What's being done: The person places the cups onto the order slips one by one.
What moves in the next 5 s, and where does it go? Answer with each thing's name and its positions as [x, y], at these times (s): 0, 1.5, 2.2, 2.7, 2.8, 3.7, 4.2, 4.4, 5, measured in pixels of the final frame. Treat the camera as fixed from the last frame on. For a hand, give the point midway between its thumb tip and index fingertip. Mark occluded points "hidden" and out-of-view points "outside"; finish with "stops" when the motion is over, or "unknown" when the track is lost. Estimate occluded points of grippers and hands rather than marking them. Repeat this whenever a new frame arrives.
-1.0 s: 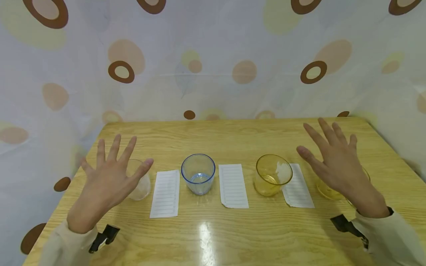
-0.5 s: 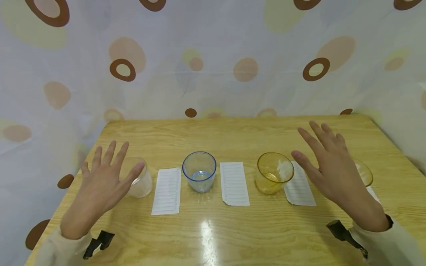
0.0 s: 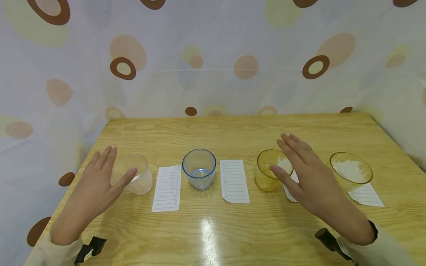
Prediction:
left hand: [133, 157] [132, 163] [133, 166] stops
right hand: [277, 153] [228, 186] [203, 206] [183, 214] [180, 211] [180, 194] [176, 194] stops

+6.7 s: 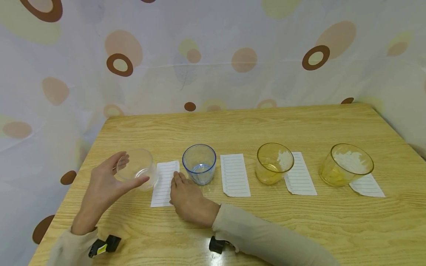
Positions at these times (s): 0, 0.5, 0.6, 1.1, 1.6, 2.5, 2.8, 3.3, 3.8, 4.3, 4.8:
clear plastic cup: [138, 168] [143, 169] [145, 169] [149, 170] [153, 170] [155, 171] [157, 171] [157, 171] [157, 171] [157, 172] [155, 168]
left hand: [146, 163] [152, 163] [153, 163] [157, 165] [161, 165] stops

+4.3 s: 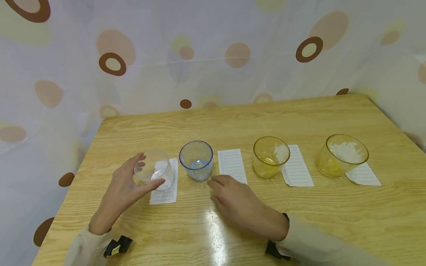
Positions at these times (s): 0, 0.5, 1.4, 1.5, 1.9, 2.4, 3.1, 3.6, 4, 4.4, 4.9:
blue plastic cup: [196, 160] [196, 160] [196, 160] [196, 160] [196, 160] [198, 160] [199, 159] [201, 158] [205, 157] [208, 157] [214, 155]
left hand: [161, 164] [160, 164] [200, 153] [202, 154] [206, 154] [205, 153] [205, 152] [207, 150] [211, 150] [214, 149] [220, 149]
right hand: [216, 188] [243, 181] stops

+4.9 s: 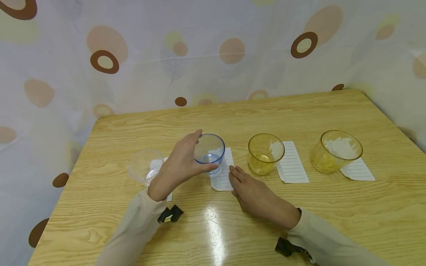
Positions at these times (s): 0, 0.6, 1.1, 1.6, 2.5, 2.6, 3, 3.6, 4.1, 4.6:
blue plastic cup: [209, 154] [214, 154] [218, 154] stops
left hand: [215, 147] [220, 148] [223, 148] [226, 148] [226, 149] [226, 149] [226, 149] [226, 149] [226, 149] [238, 144]
right hand: [236, 180] [236, 180] [237, 180] [236, 179] [238, 184] [239, 186] [245, 188] [264, 191] [282, 189] [299, 181]

